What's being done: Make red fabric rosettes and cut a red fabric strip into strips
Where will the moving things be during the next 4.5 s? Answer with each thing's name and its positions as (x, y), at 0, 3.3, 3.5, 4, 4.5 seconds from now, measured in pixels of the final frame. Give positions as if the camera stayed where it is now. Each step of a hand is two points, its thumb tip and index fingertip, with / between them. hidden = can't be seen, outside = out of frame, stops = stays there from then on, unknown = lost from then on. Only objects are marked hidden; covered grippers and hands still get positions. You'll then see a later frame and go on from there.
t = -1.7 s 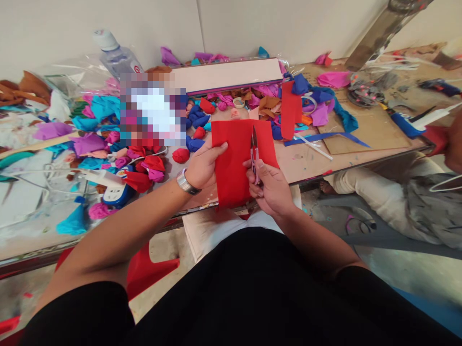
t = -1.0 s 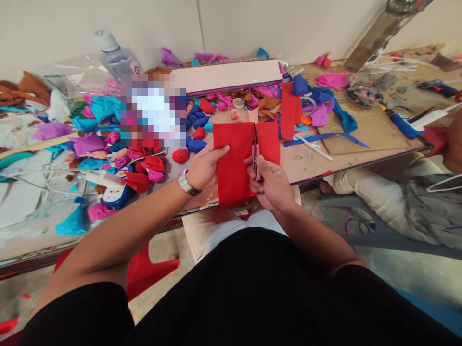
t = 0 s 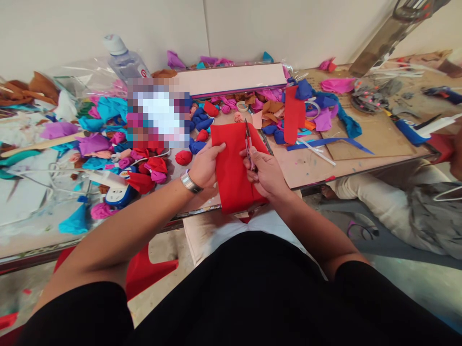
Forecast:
pink-handled scissors: (249, 146) outside (325, 44) (303, 88) (293, 142)
long red fabric strip: (232, 168) hidden (220, 135) (163, 78) (129, 135)
long red fabric strip: (257, 142) outside (282, 48) (261, 110) (247, 97)
right hand: (249, 141)/(242, 157) outside (333, 32)/(317, 42) (293, 93)/(295, 105) (291, 154)/(287, 145)

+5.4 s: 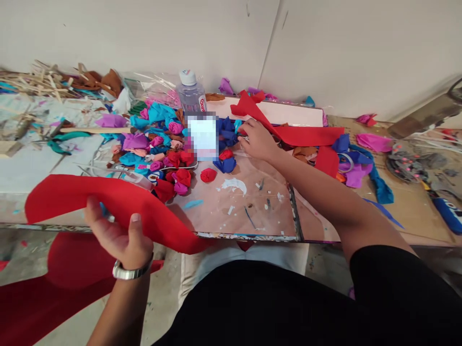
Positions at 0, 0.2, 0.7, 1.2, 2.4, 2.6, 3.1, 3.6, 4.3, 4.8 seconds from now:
long red fabric strip: (119, 200) (121, 201) (122, 199) (122, 198) (120, 186) (106, 183) (170, 189) (182, 181) (201, 183) (207, 181)
red fabric rosette: (208, 175) (208, 175) (211, 172) (197, 178) hidden hidden hidden hidden hidden hidden
left hand: (144, 219)/(92, 198) (147, 219)/(95, 198) (144, 218)/(96, 198) (144, 218)/(95, 200) (149, 205)/(82, 182) (153, 202)/(65, 176) (157, 175)/(79, 149) (161, 166)/(89, 142) (184, 177)/(141, 145) (191, 172)/(161, 142)
right hand: (238, 138)/(236, 134) (224, 175)/(219, 169) (220, 183)/(210, 172) (202, 190)/(196, 173) (183, 204)/(177, 181) (184, 251)/(178, 245) (226, 196)/(226, 204) (250, 205)/(249, 202) (261, 184)/(262, 181) (264, 182)/(263, 177)

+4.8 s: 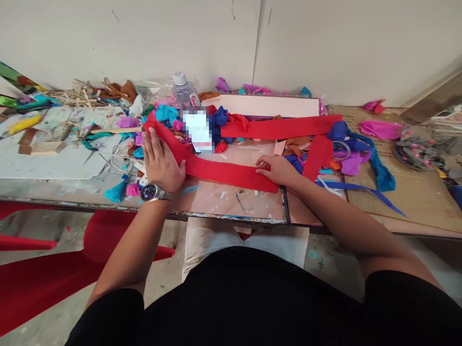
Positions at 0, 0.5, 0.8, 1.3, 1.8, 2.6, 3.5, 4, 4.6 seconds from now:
long red fabric strip: (202, 169) (204, 169) (201, 168) (204, 170) (195, 168) (192, 172) (198, 168) stops
left hand: (187, 160)/(162, 135) (196, 154)/(181, 130) (254, 183)/(254, 176) (258, 190)/(253, 186) (257, 194)/(253, 190) (256, 194)/(257, 187) (257, 191)/(258, 176) stops
right hand: (256, 171)/(256, 166) (256, 172)/(256, 167) (255, 172)/(253, 168) (256, 168)/(254, 166) (199, 165)/(184, 159) (179, 153)/(166, 158) (261, 170)/(261, 172) (258, 172)/(256, 167) (258, 174)/(256, 167)

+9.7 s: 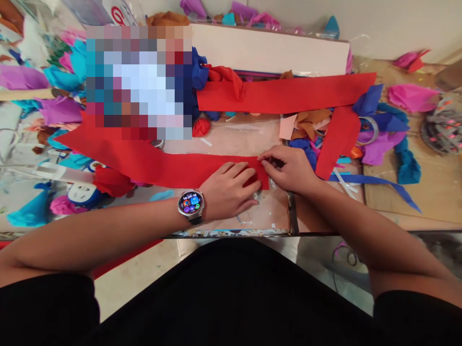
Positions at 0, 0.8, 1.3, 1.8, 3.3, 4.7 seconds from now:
left hand: (256, 201)/(257, 185) (257, 200)/(259, 181) (256, 200)/(258, 179) (257, 199)/(256, 177) (257, 197)/(257, 172) (256, 196)/(254, 172)

